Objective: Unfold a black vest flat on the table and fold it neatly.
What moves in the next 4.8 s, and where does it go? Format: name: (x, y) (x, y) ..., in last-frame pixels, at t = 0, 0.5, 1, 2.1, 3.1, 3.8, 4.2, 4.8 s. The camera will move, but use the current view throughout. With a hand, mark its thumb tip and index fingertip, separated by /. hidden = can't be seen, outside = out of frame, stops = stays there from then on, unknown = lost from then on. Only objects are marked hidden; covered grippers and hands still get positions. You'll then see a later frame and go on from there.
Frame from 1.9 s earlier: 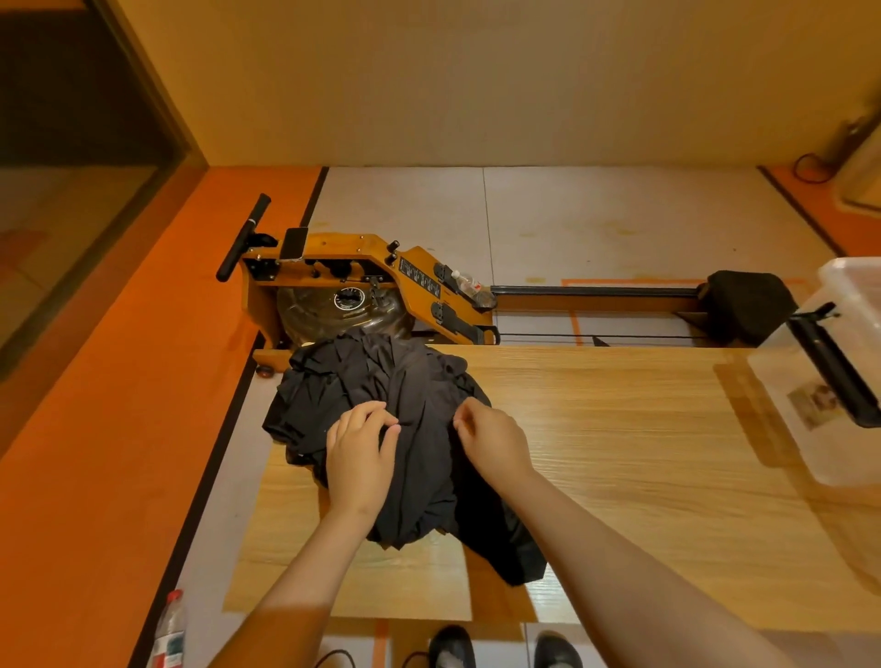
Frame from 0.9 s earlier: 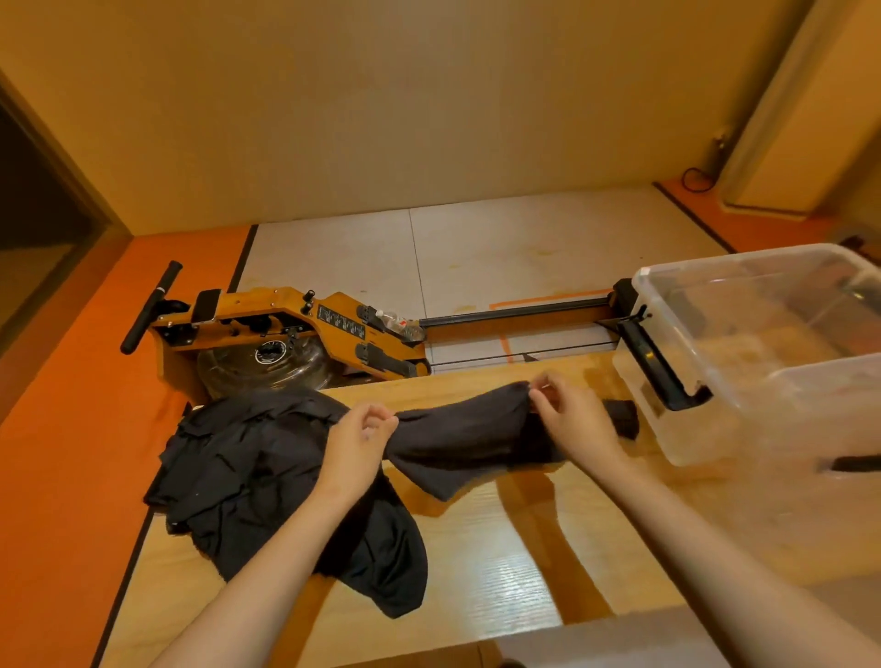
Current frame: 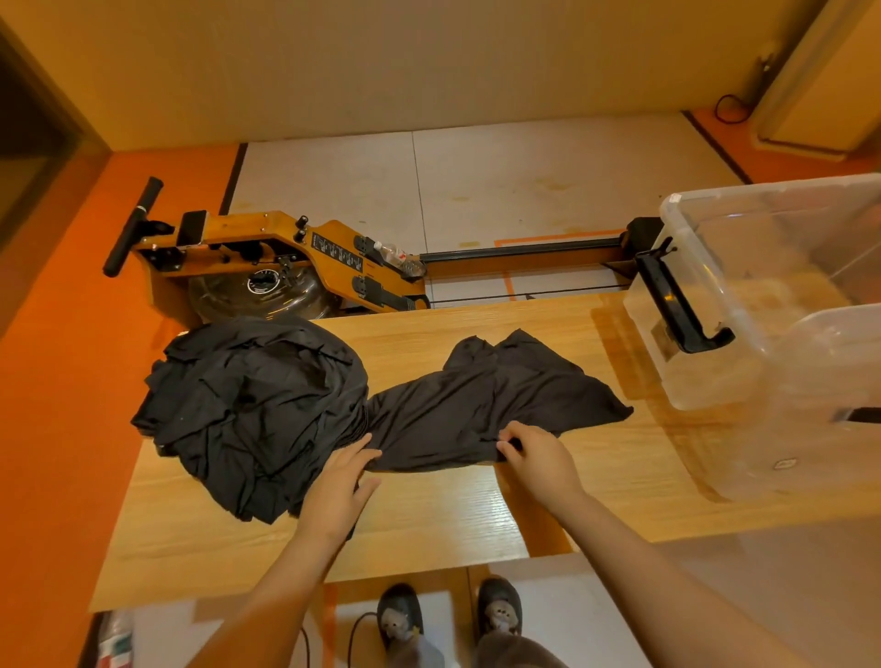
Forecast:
black vest: (489, 406) (475, 412) (494, 422) (458, 356) (451, 372) (422, 178) (451, 256) (483, 370)
left hand: (380, 472)/(380, 445) (398, 434)/(391, 412) (399, 491)/(397, 475) (365, 327)/(355, 328) (307, 325)/(317, 334) (181, 39)/(195, 49) (291, 236)/(301, 242) (459, 452)/(458, 460)
right hand: (500, 438)/(503, 443) (525, 386)/(529, 366) (494, 475)/(484, 459) (575, 295)/(562, 292) (588, 383)/(583, 374) (677, 86)/(660, 74) (618, 246)/(608, 242) (419, 489)/(416, 439)

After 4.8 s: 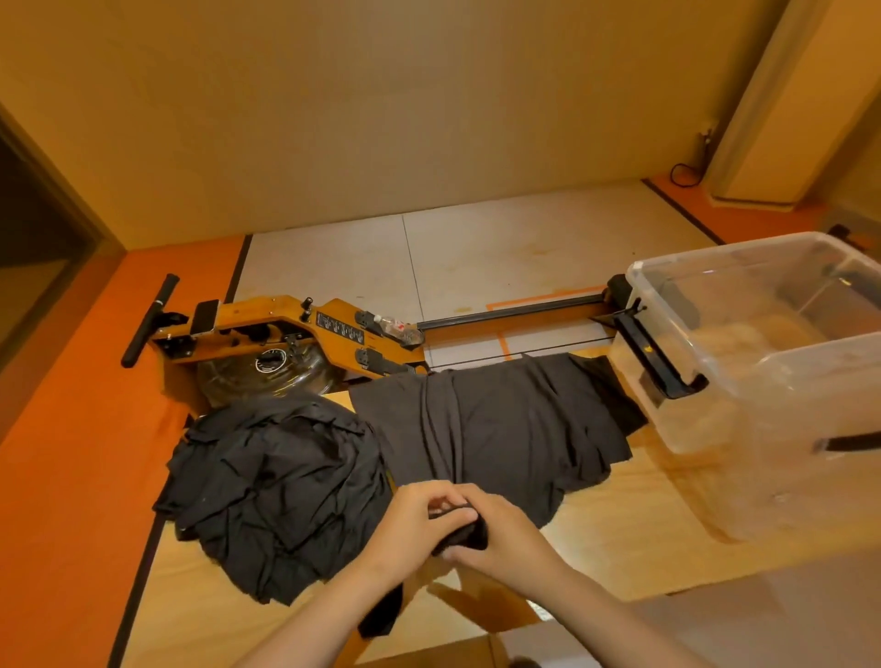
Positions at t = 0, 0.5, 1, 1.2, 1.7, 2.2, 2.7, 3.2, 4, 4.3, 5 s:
black vest: (489, 430) (499, 439) (514, 451) (517, 446) (521, 421) (485, 288) (450, 202) (490, 401) (509, 531) (533, 545) (544, 519)
left hand: (474, 509)/(474, 518) (446, 508)/(441, 455) (415, 498)/(416, 484) (410, 471)/(407, 481) (365, 433)/(358, 420) (304, 203)/(308, 203) (251, 94)/(256, 85) (340, 416)/(349, 413) outside outside (374, 555)/(379, 541)
right hand: (439, 550)/(433, 500) (522, 518)/(527, 524) (606, 553)/(609, 559) (620, 535)/(618, 538) (620, 384)/(615, 387) (617, 156)/(608, 168) (643, 73)/(633, 68) (629, 364)/(614, 349) (715, 626)/(695, 612) (756, 666)/(741, 658) (704, 493)/(689, 491)

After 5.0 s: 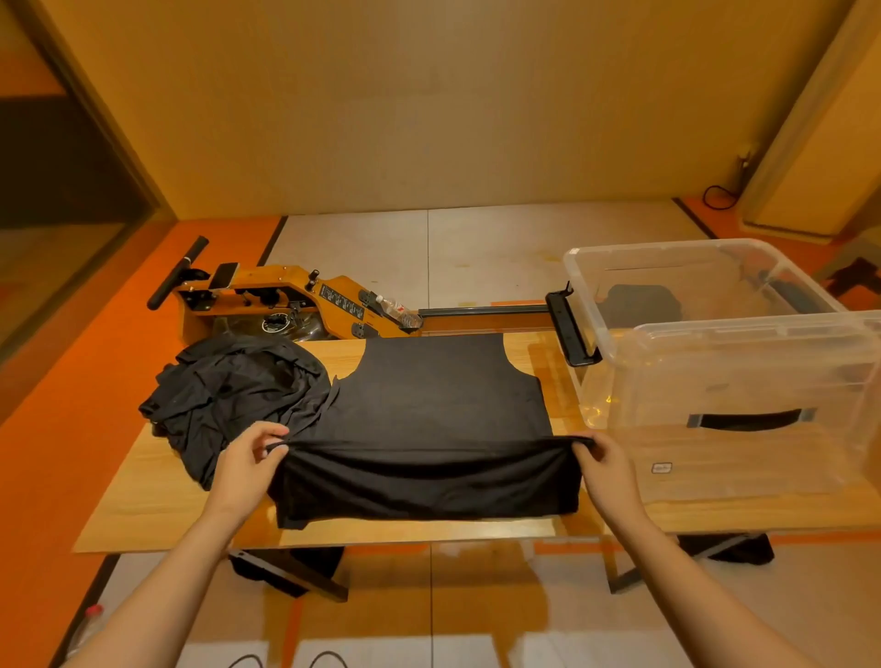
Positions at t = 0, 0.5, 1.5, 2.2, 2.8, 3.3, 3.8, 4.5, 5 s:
black vest: (429, 441) (425, 402) (436, 411) (438, 409) (422, 438) (423, 444) (424, 448) (420, 441) (413, 420)
pile of black clothes: (237, 399) (237, 399) (227, 412) (208, 417) stops
left hand: (284, 446)/(290, 436) (314, 360)/(316, 352) (293, 448)/(285, 416) (360, 477)/(361, 444) (336, 539)/(332, 499) (337, 493)/(333, 461) (323, 438)/(322, 415) (314, 428)/(308, 428) (311, 375)/(302, 376)
right hand: (576, 442)/(563, 439) (553, 370)/(551, 375) (478, 453)/(491, 419) (484, 453)/(500, 421) (485, 501)/(493, 465) (502, 482)/(507, 463) (522, 418)/(533, 399) (536, 397)/(537, 393) (524, 353)/(530, 343)

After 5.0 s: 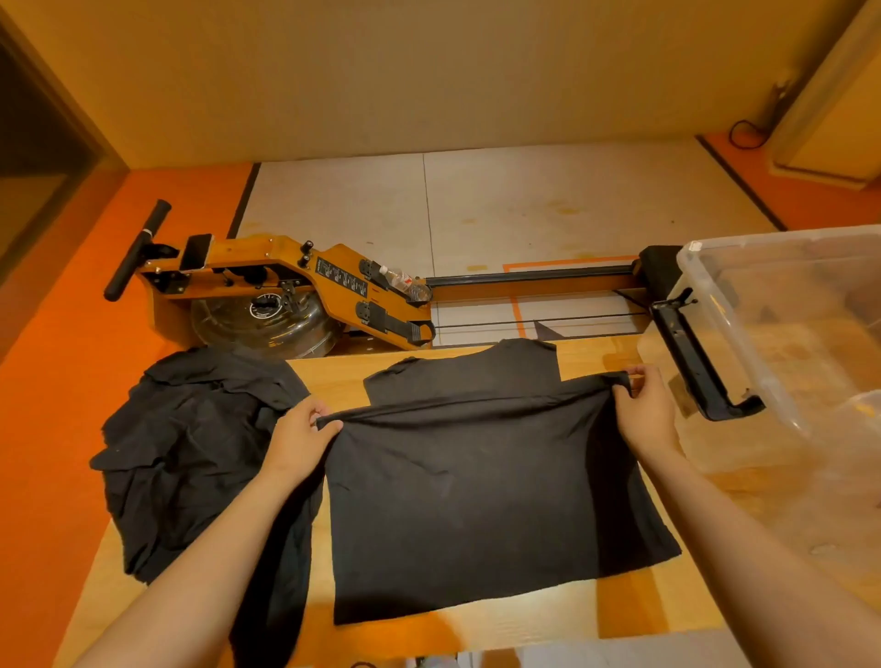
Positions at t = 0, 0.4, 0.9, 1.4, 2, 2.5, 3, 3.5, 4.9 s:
black vest: (482, 482) (478, 466) (481, 458) (478, 449) (470, 450) (480, 466) (481, 512) (481, 514) (477, 495)
left hand: (339, 420)/(329, 427) (342, 389)/(346, 390) (377, 374)/(373, 364) (373, 347)/(373, 354) (390, 345)/(392, 343) (435, 457)/(416, 428) (435, 507)/(414, 470) (364, 426)/(360, 418) (393, 392)/(390, 385)
right hand: (620, 384)/(624, 369) (614, 350)/(615, 341) (552, 344)/(552, 326) (549, 333)/(544, 329) (521, 387)/(521, 359) (528, 432)/(532, 414) (531, 489)/(537, 459) (588, 407)/(587, 394) (539, 383)/(533, 370)

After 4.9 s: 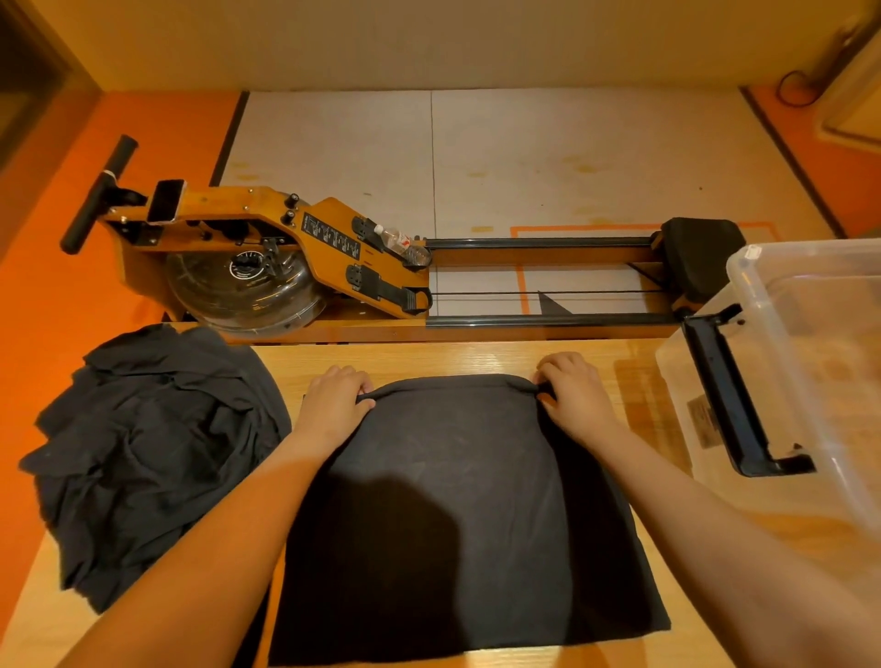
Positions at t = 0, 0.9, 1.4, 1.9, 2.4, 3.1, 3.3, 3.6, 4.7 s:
black vest: (461, 516) (458, 503) (459, 519) (460, 535) (471, 558) (489, 577) (493, 578) (503, 631) (460, 481)
left hand: (373, 395)/(370, 386) (385, 536)/(373, 486) (365, 589)/(351, 535) outside/(357, 609) outside/(307, 635) (229, 615)/(248, 610) (168, 561)/(201, 556) (103, 569)/(156, 553) (300, 372)/(292, 387)
right hand: (540, 394)/(534, 377) (515, 501)/(527, 463) (586, 561)/(605, 516) outside/(553, 586) outside/(608, 626) (715, 580)/(691, 559) (756, 543)/(749, 555) outside/(860, 533) (600, 363)/(593, 369)

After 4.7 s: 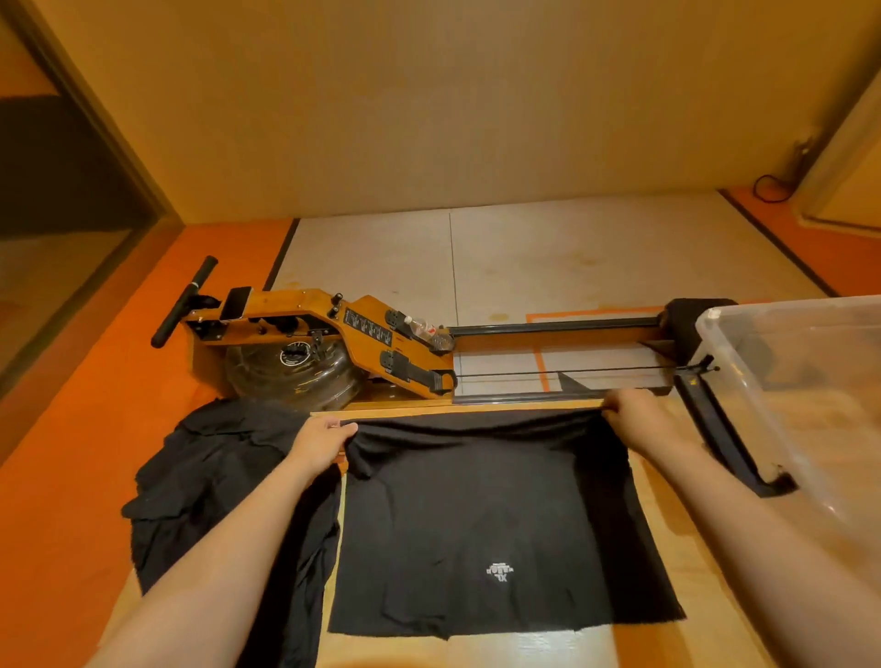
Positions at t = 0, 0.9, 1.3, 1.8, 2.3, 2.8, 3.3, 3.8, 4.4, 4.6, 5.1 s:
black vest: (493, 523) (489, 504) (488, 509) (503, 536) (500, 544) (523, 556) (523, 568) (523, 573) (535, 576) (549, 582) (570, 645)
left hand: (354, 426)/(347, 437) (405, 494)/(390, 460) (406, 549)/(385, 520) (416, 557)/(387, 511) (430, 626)/(399, 627) outside/(415, 585) outside/(426, 657) outside outside outside outside
right hand: (607, 411)/(603, 418) (517, 491)/(525, 459) (526, 526)/(548, 498) (480, 602)/(492, 560) (543, 613)/(535, 566) outside/(546, 642) outside/(598, 651) outside outside outside outside

